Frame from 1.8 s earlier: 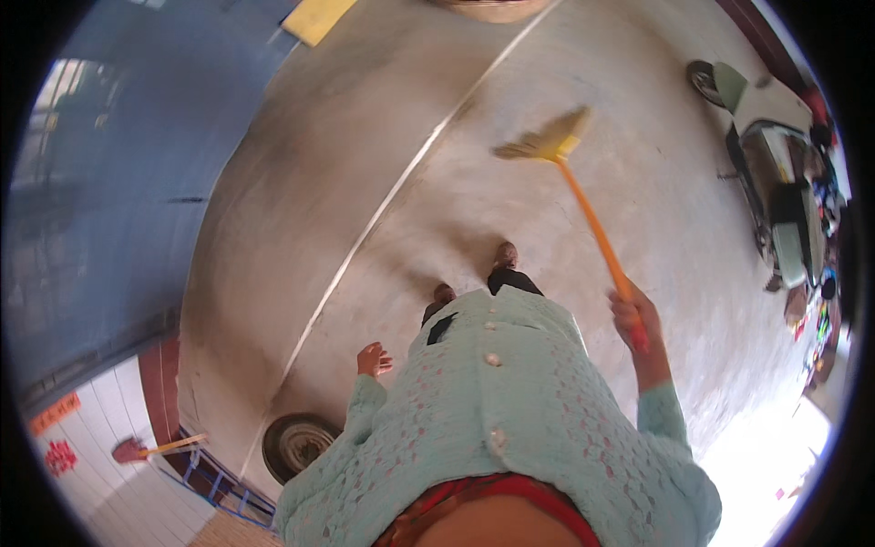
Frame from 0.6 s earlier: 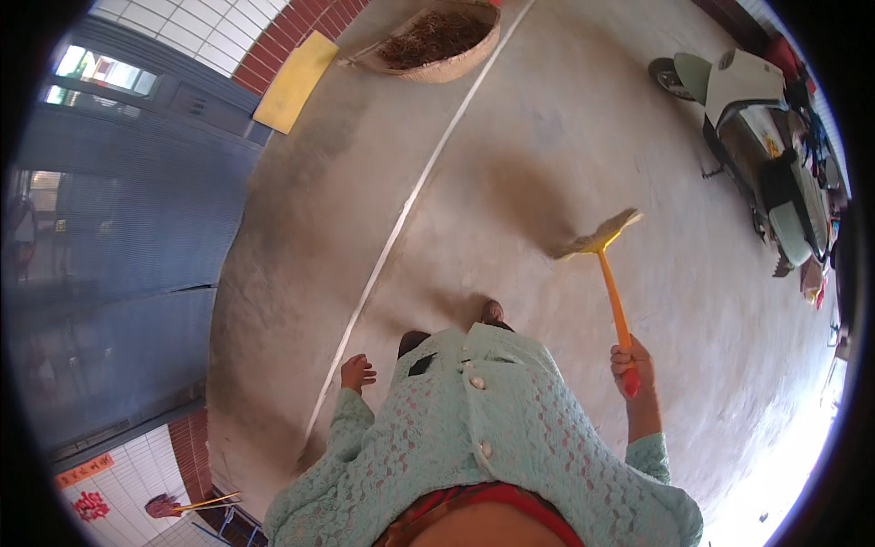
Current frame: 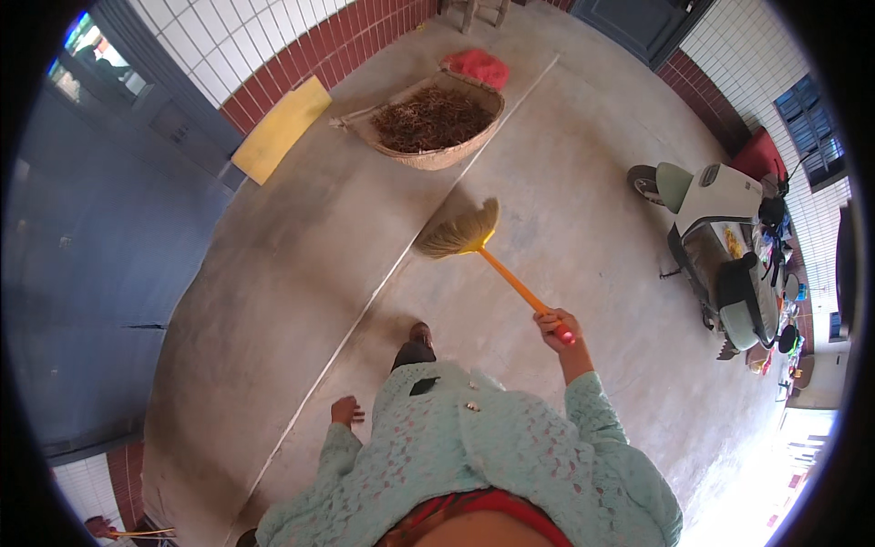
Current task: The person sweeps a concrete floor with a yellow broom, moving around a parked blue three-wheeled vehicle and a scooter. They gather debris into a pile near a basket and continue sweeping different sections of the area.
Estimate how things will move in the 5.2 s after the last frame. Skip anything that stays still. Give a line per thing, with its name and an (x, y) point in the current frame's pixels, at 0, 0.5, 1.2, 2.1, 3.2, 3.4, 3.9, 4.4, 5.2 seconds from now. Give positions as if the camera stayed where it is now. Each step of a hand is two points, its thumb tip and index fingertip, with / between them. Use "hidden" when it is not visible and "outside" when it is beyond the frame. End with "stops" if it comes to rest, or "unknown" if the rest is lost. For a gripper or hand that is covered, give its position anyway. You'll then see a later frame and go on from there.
yellow broom with orange handle: (503, 271) (586, 294) (529, 205) (640, 228) (605, 185) (627, 193) (611, 107) (566, 107) (589, 115)
left hand: (354, 398)/(356, 400) (357, 340)/(358, 339) (379, 338)/(376, 337) (403, 323)/(403, 324) (461, 232)/(458, 237) (466, 214)/(463, 218) (496, 190)/(485, 204) (509, 148)/(495, 167) (522, 153)/(504, 172)
right hand: (552, 311)/(544, 311) (626, 327)/(619, 327) (577, 241)/(570, 241) (670, 255)/(665, 255) (654, 215)/(648, 217) (668, 216)/(661, 216) (649, 136)/(643, 131) (613, 110)/(609, 112) (628, 127)/(622, 129)

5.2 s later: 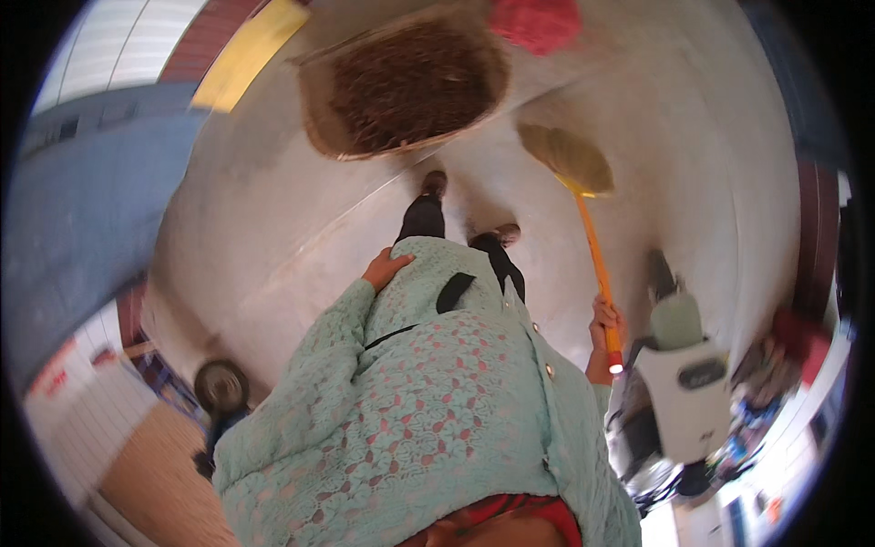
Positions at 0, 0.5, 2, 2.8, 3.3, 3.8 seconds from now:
yellow broom with orange handle: (589, 232) (578, 344) (700, 270) (731, 189) (753, 134) (758, 184)
left hand: (412, 259)/(396, 253) (419, 238)/(402, 231) (386, 226)/(386, 218) (512, 116)/(504, 116) (550, 129)/(547, 129) (597, 117)/(579, 113)
right hand: (617, 305)/(608, 296) (573, 399)/(570, 394) (669, 311)/(672, 303) (733, 234)/(729, 230) (755, 182)/(751, 179) (761, 227)/(755, 221)

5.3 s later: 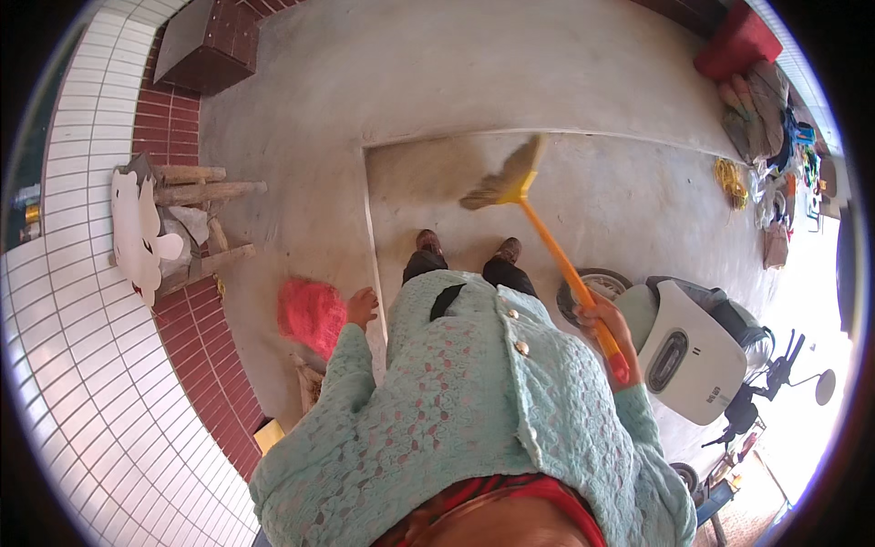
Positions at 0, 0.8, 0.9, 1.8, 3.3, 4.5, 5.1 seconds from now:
yellow broom with orange handle: (544, 235) (631, 235) (631, 234) (629, 202) (471, 129) (465, 135) (655, 83)
left hand: (373, 295)/(373, 289) (396, 282)/(395, 273) (397, 281)/(396, 272) (431, 235)/(432, 230) (491, 209)/(485, 212) (464, 190)/(462, 194) (621, 130)/(624, 135)
right hand: (590, 309)/(581, 289) (652, 279)/(645, 273) (652, 282)/(644, 274) (638, 234)/(634, 231) (583, 269)/(578, 261) (623, 301)/(619, 302) (682, 201)/(673, 197)

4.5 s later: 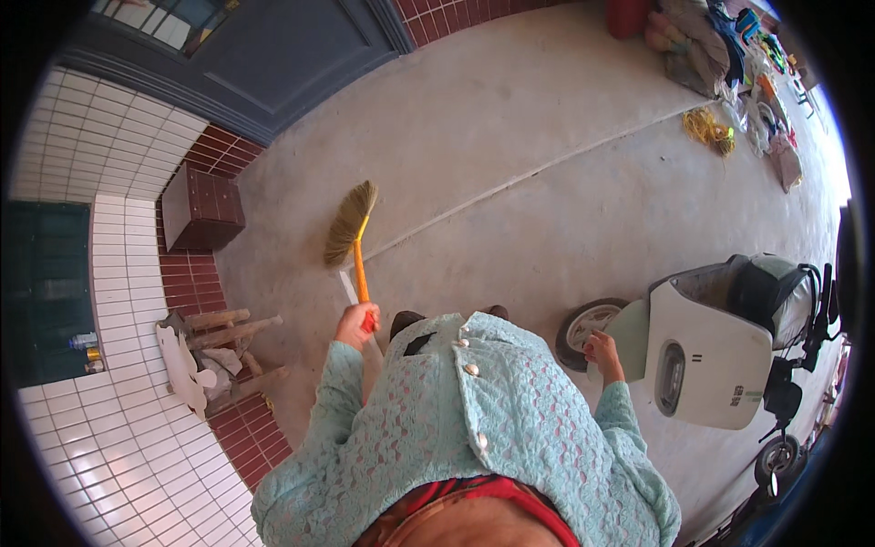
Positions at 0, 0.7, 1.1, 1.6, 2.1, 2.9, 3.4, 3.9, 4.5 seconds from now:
yellow broom with orange handle: (358, 260) (465, 128) (464, 60) (497, 48) (624, 109) (596, 180) (665, 199) (611, 172) (621, 141)
left hand: (373, 303)/(373, 307) (433, 209)/(445, 208) (461, 138)/(459, 138) (515, 85)/(515, 88) (599, 152)/(596, 152) (524, 191)/(520, 188) (461, 217)/(461, 216) (444, 215)/(443, 217) (438, 224)/(437, 225)
right hand: (592, 336)/(589, 338) (597, 210)/(594, 208) (613, 319)/(608, 323) (622, 310)/(615, 311) (639, 227)/(628, 229) (623, 217)/(617, 216) (668, 232)/(669, 226) (637, 208)/(633, 206) (641, 216)/(634, 199)

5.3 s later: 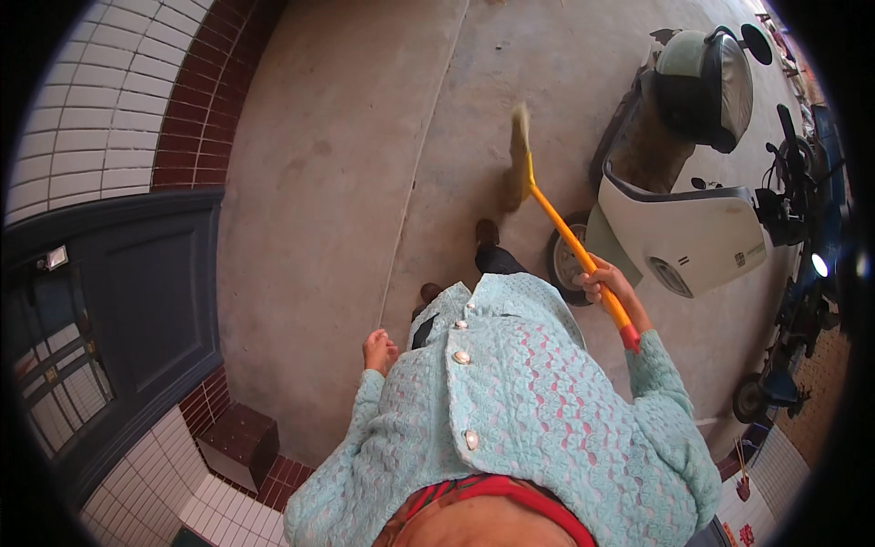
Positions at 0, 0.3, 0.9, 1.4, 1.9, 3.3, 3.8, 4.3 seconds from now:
yellow broom with orange handle: (552, 216) (575, 184) (523, 119) (548, 54) (523, 13) outside (601, 42) outside
left hand: (385, 334)/(385, 330) (374, 321)/(374, 318) (381, 309)/(379, 307) (398, 275)/(400, 275) (384, 216)/(383, 216) (399, 36)/(398, 42) outside outside
right hand: (591, 278)/(582, 253) (596, 227)/(594, 214) (569, 161)/(558, 151) (578, 79)/(571, 75) (565, 25)/(558, 27) (647, 17)/(642, 23) (617, 48)/(615, 48) (636, 7)/(635, 7)

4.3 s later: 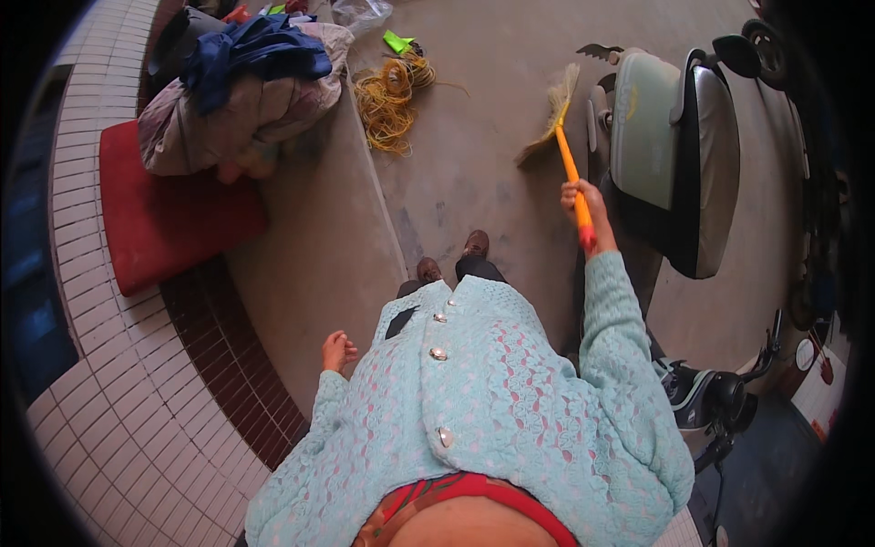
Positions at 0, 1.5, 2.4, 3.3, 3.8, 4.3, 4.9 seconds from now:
yellow broom with orange handle: (567, 159) (564, 101) (542, 44) (466, 8) outside outside outside
tangled bundle of yellow cord: (390, 100) (390, 100) (390, 100) (390, 100) (376, 94) (377, 91) (381, 66)
neon green fabric scrap: (398, 42) (398, 42) (398, 42) (398, 42) (384, 38) (370, 35) (373, 30)
left hand: (344, 335)/(344, 331) (356, 185)/(358, 184) (380, 149)/(380, 153) (400, 169)/(400, 174) (405, 174)/(406, 177) (385, 127)/(385, 131) (393, 63)/(392, 70)
right hand: (572, 183)/(571, 186) (570, 97)/(569, 99) (601, 74)/(584, 68) (505, 14)/(494, 17) outside outside outside

